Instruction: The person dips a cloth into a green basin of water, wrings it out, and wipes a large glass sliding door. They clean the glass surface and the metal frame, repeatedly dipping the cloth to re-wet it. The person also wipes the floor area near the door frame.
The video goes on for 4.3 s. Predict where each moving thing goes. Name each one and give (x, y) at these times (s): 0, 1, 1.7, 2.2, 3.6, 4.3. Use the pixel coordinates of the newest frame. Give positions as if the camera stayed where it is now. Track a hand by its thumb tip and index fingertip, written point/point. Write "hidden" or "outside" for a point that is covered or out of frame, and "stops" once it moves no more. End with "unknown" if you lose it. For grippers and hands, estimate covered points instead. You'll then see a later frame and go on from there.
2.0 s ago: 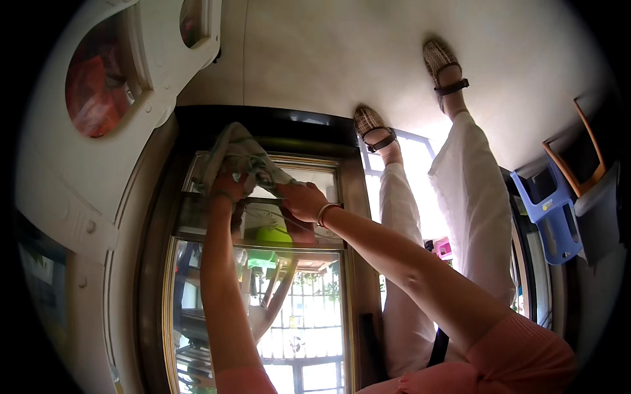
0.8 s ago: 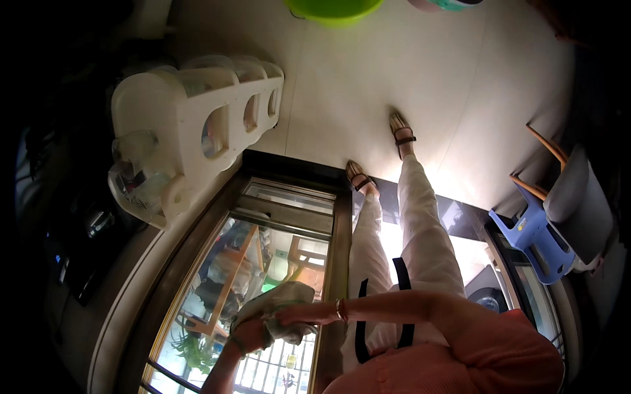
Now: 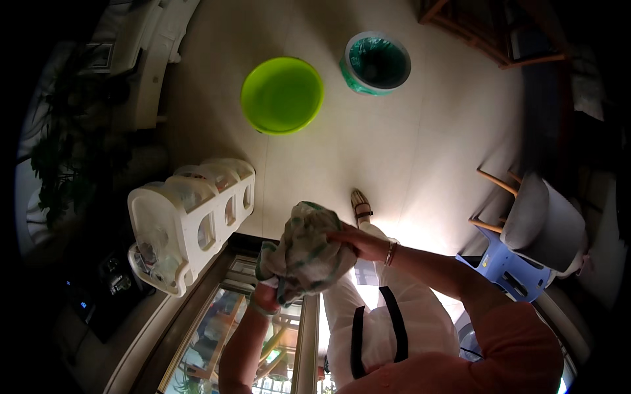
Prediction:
white cloth with green stripes: (306, 249) (288, 105) (297, 122) (282, 105) (279, 104) (292, 112)
left hand: (267, 252)/(297, 247) (275, 113)/(265, 117) (285, 121)/(282, 121) (278, 108)/(286, 103) (275, 104)/(284, 99) (286, 111)/(294, 113)
right hand: (329, 233)/(315, 223) (304, 106)/(304, 87) (294, 112)/(291, 108) (270, 122)/(272, 115) (279, 113)/(279, 104) (281, 97)/(282, 99)

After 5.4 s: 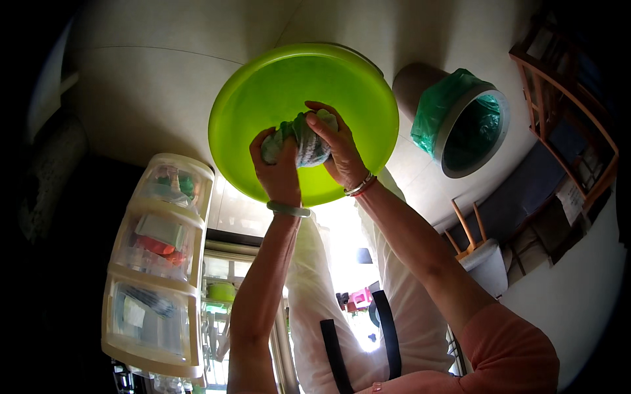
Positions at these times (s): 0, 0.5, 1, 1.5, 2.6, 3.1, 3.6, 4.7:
white cloth with green stripes: (301, 140) (308, 161) (303, 169) (315, 182) (304, 136) (300, 157) (332, 161) (332, 309)
left hand: (290, 139)/(270, 129) (318, 168)/(320, 160) (341, 207)/(345, 206) (349, 206)/(349, 210) (293, 135)/(279, 127) (259, 169)/(272, 145) (326, 180)/(318, 163) (340, 339)/(330, 325)
right hand: (311, 118)/(308, 105) (285, 130)/(287, 142) (265, 163)/(284, 176) (263, 164)/(296, 174) (298, 108)/(297, 104) (307, 120)/(313, 102) (359, 142)/(360, 145) (347, 298)/(327, 290)

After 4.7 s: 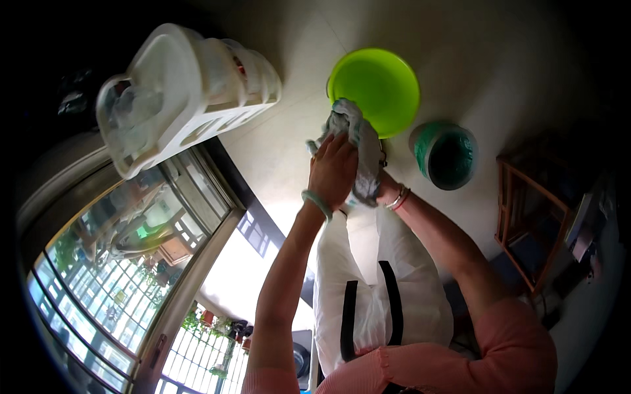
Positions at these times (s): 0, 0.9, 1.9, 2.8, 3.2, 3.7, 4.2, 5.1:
white cloth with green stripes: (353, 148) (102, 320) hidden hidden hidden hidden hidden hidden
left hand: (355, 157)/(353, 144) (162, 355)/(143, 343) unknown
right hand: (356, 164)/(342, 157) (105, 332)/(90, 314) unknown

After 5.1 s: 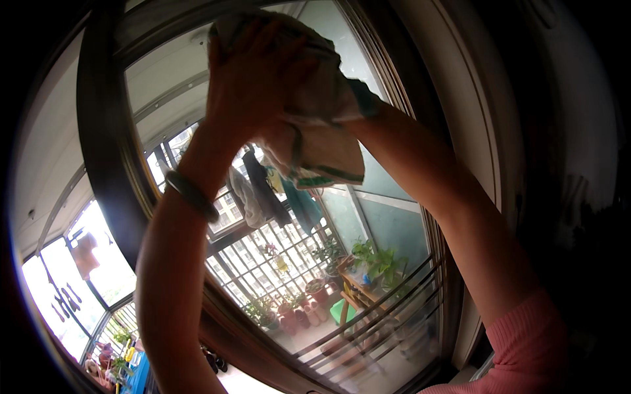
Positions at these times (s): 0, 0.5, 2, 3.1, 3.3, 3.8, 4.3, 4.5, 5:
white cloth with green stripes: (301, 98) (299, 77) (430, 272) (393, 168) (381, 130) (360, 96) (391, 165) (405, 195) (418, 315)
left hand: (293, 96)/(306, 51) (274, 49)/outside (426, 282)/(436, 266) (387, 144)/(394, 131) (365, 98)/(377, 81) (334, 64)/(338, 24) (392, 123)/(391, 96) (412, 194)/(415, 170) (417, 322)/(425, 303)
right hand: (263, 52)/(246, 53) (261, 16)/(252, 14) (455, 300)/(461, 279) (396, 150)/(404, 118) (380, 98)/(383, 72) (351, 32)/(343, 8) (399, 124)/(391, 95) (417, 191)/(416, 162) (421, 318)/(422, 298)

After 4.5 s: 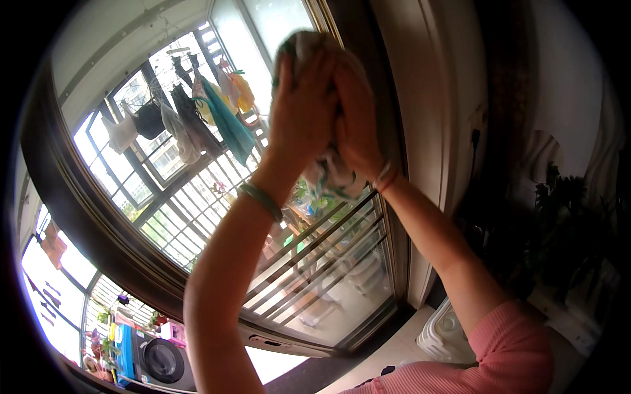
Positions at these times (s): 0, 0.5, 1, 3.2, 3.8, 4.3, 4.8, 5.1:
white cloth with green stripes: (323, 108) (357, 249) (333, 208) hidden (262, 281) (286, 296) (243, 276) (204, 253)
left hand: (333, 107)/(338, 81) (358, 257)/(365, 236) (330, 233)/(329, 203) unknown
right hand: (338, 102)/(336, 69) (360, 254)/(360, 230) (323, 225)/(323, 195) unknown

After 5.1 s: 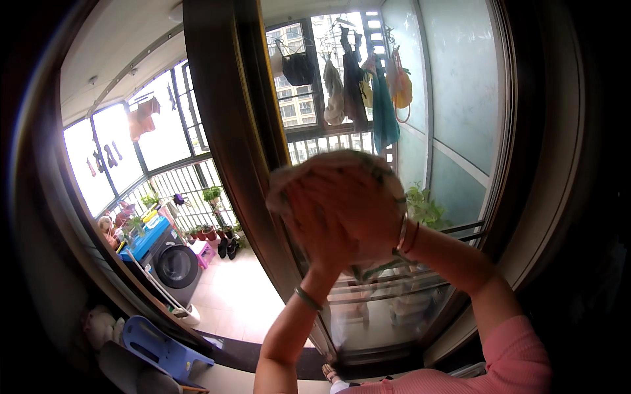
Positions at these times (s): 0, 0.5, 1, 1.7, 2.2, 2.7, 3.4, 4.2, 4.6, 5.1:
white cloth with green stripes: (337, 202) (327, 81) (307, 8) outside outside outside outside (463, 251) (443, 175) (302, 48)
left hand: (347, 210)/(314, 181) (309, 50)/(290, 14) outside outside unknown
right hand: (326, 214)/(307, 183) (295, 34)/(275, 14) outside outside outside unknown

